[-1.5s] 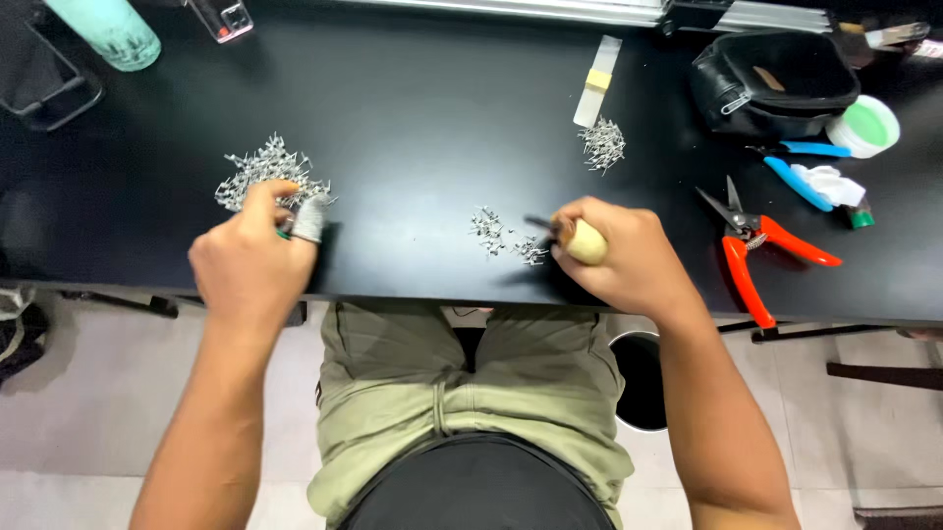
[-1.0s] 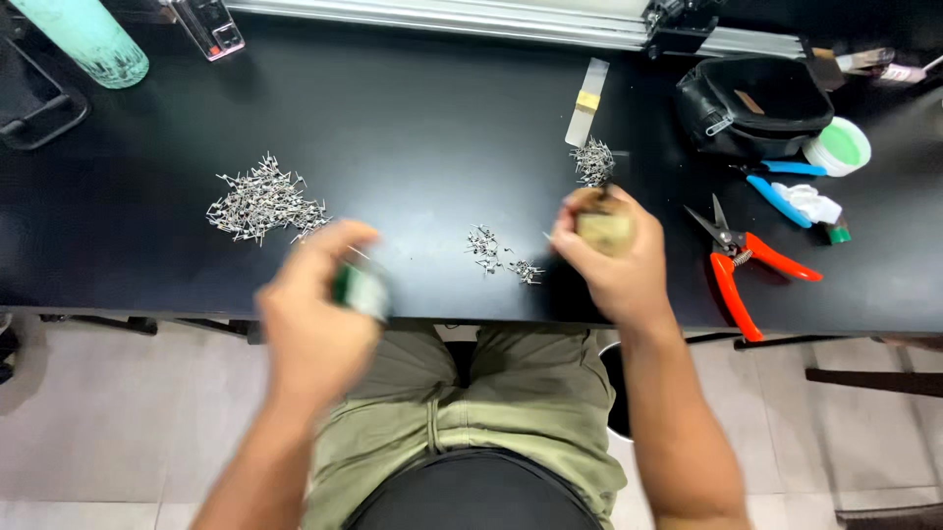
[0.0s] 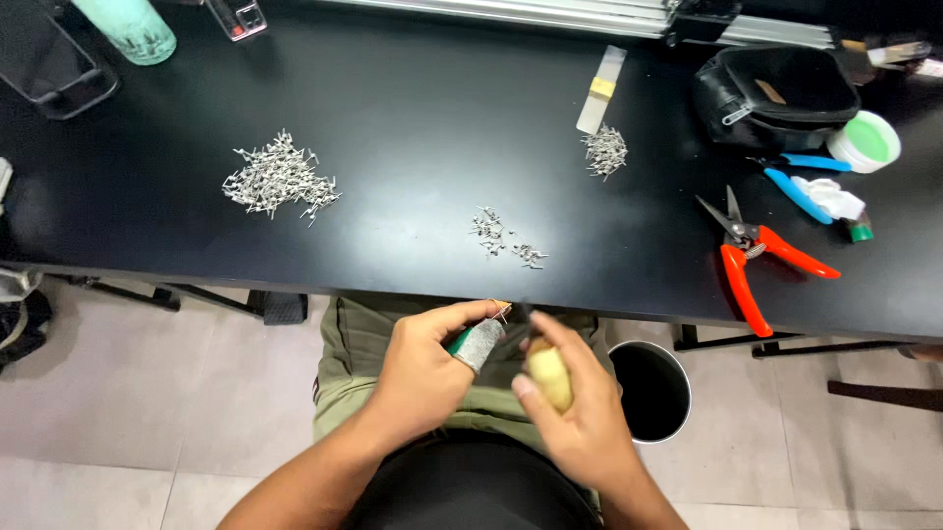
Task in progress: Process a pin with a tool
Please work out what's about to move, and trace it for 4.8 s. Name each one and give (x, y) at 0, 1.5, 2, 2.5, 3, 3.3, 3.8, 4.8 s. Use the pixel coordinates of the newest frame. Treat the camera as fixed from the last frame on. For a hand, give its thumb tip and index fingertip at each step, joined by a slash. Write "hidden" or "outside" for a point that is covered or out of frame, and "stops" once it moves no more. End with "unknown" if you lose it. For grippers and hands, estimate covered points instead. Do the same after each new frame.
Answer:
hand file with pale yellow handle: (541, 358) (527, 378) (525, 379) (523, 378) (523, 385) (516, 386) (604, 277) (622, 261)
small silver pin: (502, 312) (497, 322) (496, 317) (498, 325) (495, 323) (496, 329) (429, 271) hidden
left hand: (489, 336)/(503, 306) (490, 336)/(499, 320) (466, 342)/(500, 317) (450, 353)/(497, 324) (470, 342)/(496, 320) (455, 357)/(496, 327) (397, 302)/(423, 279) (503, 329)/(520, 306)
right hand: (520, 380)/(531, 316) (512, 392)/(513, 338) (507, 396)/(509, 341) (507, 397)/(508, 345) (505, 404)/(508, 349) (501, 404)/(505, 355) (560, 299)/(590, 249) (559, 283)/(584, 248)

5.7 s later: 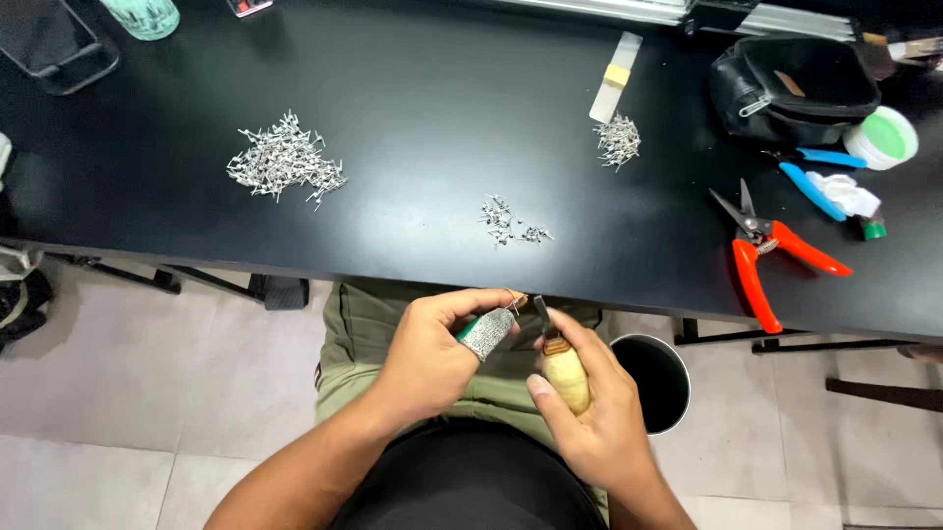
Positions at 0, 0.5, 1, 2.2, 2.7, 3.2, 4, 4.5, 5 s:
hand file with pale yellow handle: (557, 355) (540, 369) (540, 367) (535, 369) (536, 369) (540, 369) (539, 376) (540, 378) (554, 410)
small silver pin: (514, 306) (511, 311) (511, 298) (508, 313) (508, 315) (497, 305) (499, 323) (494, 365) (487, 430)
left hand: (510, 326)/(522, 300) (506, 333)/(520, 304) (473, 312)/(502, 293) (493, 327)/(514, 317) (485, 338)/(508, 313) (477, 330)/(495, 300) (494, 329)/(500, 330) (478, 348)/(490, 328) (464, 431)/(462, 428)
right hand: (536, 379)/(549, 315) (522, 386)/(526, 332) (524, 385)/(529, 329) (519, 383)/(524, 332) (518, 387)/(522, 334) (524, 390)/(524, 335) (526, 393)/(522, 341) (536, 385)/(530, 334) (556, 406)/(532, 400)

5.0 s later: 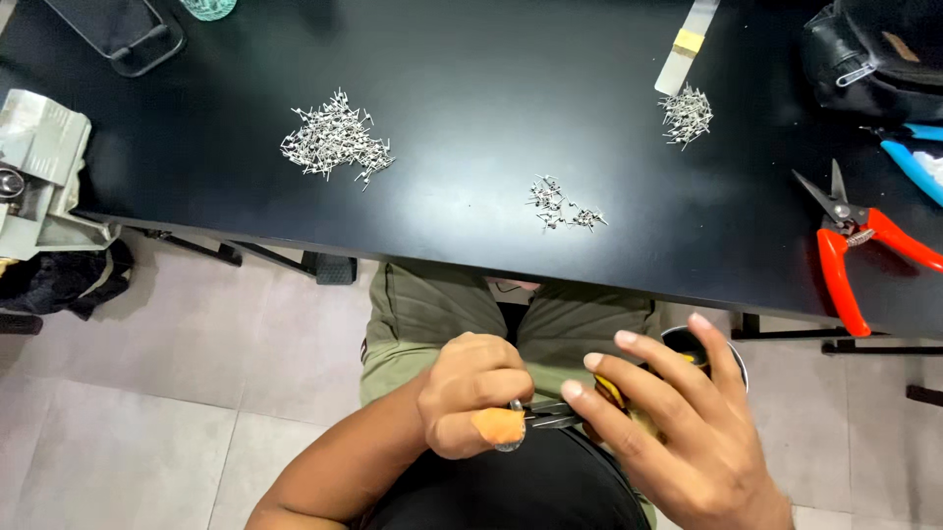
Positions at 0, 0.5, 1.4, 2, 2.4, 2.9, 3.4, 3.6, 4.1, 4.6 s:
hand file with pale yellow handle: (598, 403) (598, 396) (566, 419) (565, 418) (566, 417) (565, 418) (564, 418) (560, 417) (564, 422) (555, 425)
left hand: (501, 418)/(500, 414) (513, 427)/(511, 425) (513, 424)/(504, 414) (518, 420)/(506, 412) (516, 426)/(507, 413) (514, 426)/(511, 413) (507, 430)/(504, 417) (508, 424)/(509, 419) (499, 427)/(493, 436) (494, 425)/(494, 428)
right hand: (601, 399)/(575, 391) (606, 407)/(582, 383) (585, 419)/(573, 391) (586, 420)/(577, 394) (593, 414)/(580, 391) (603, 423)/(581, 396) (591, 418)/(572, 390) (583, 422)/(572, 394) (592, 417)/(578, 398) (579, 419)/(567, 402)

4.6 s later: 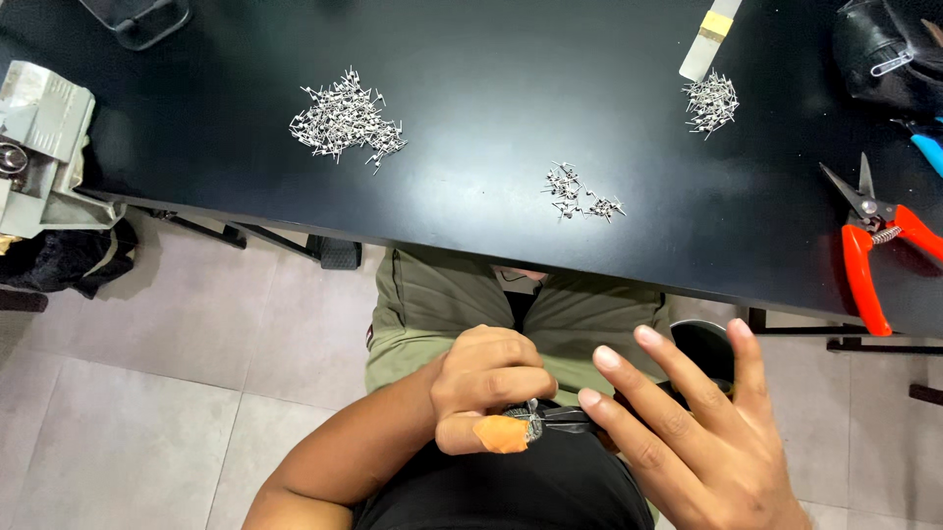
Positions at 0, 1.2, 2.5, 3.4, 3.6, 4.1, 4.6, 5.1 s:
hand file with pale yellow handle: (576, 420) (634, 188) (664, 320) (604, 351) (602, 349) (603, 353) (599, 351) (594, 351)
left hand: (514, 418)/(514, 421) (376, 133)/(365, 89) (574, 330)/(609, 302) (568, 310)/(580, 278) (516, 312)/(567, 275) (542, 307)/(575, 284) (554, 305)/(579, 287) (530, 315)/(571, 290)
right hand: (600, 414)/(590, 397) (629, 217)/(628, 185) (601, 318)/(627, 307) (581, 366)/(591, 310) (582, 365)/(591, 306) (585, 367)/(594, 309) (579, 365)/(589, 312) (575, 368)/(583, 311)

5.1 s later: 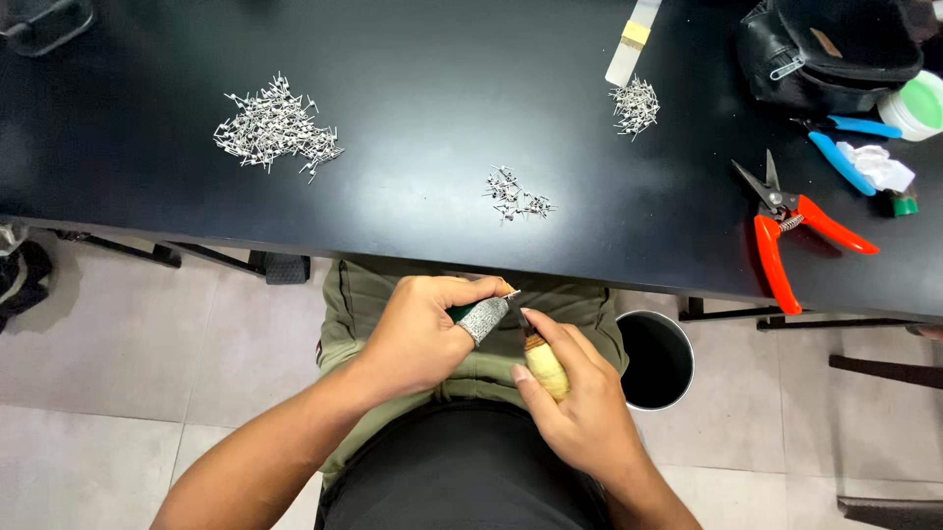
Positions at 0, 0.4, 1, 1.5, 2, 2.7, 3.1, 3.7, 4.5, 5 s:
hand file with pale yellow handle: (538, 352) (542, 366) (566, 200) (628, 225) (614, 305) (550, 344) (547, 348) (546, 347) (543, 341) (543, 353)
small silver pin: (511, 294) (504, 292) (321, 154) hidden hidden hidden hidden hidden hidden hidden
small silver pin: hidden hidden hidden hidden (546, 308) (512, 282) (517, 289) (516, 287) stops
left hand: (475, 322)/(513, 294) (477, 314)/(505, 298) (284, 186)/(302, 116) (496, 286)/(513, 265) (513, 322)/(528, 312) (499, 309)/(518, 277) (508, 314)/(527, 284) (508, 304)/(521, 289) (465, 306)/(512, 274) (478, 300)/(515, 283)
right hand: (521, 370)/(526, 314) (524, 384)/(524, 327) (557, 209)/(555, 197) (560, 239)/(591, 207) (553, 313)/(578, 291) (531, 363)/(540, 302) (524, 362)/(532, 305) (530, 354)/(537, 304) (524, 353)/(533, 300) (524, 371)/(529, 313)

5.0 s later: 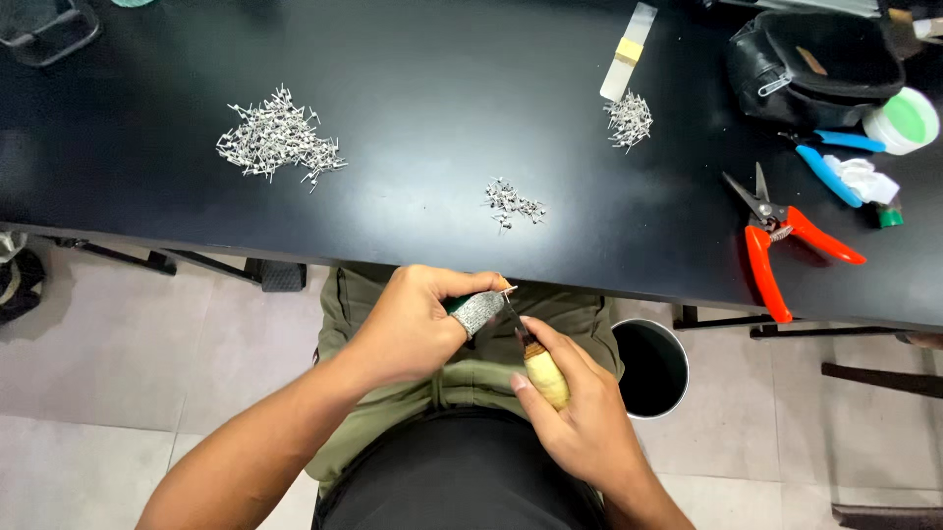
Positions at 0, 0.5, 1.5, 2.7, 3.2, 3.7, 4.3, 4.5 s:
hand file with pale yellow handle: (538, 361) (532, 361) (631, 285) (656, 226) (613, 314) (540, 348) stops
small silver pin: (508, 290) (511, 300) (465, 267) hidden hidden hidden hidden hidden
small silver pin: hidden hidden hidden hidden (546, 319) (499, 287) (503, 294) (506, 285)
left hand: (474, 308)/(510, 291) (477, 317)/(514, 298) (451, 274)/(463, 268) (508, 305)/(527, 290) (512, 330)/(538, 322) (482, 311)/(505, 280) (493, 312)/(508, 284) (456, 313)/(496, 280)
right hand: (520, 379)/(524, 321) (514, 377)/(520, 323) (573, 307)/(628, 220) (582, 236)/(621, 205) (548, 322)/(576, 291) (516, 366)/(526, 307) stops

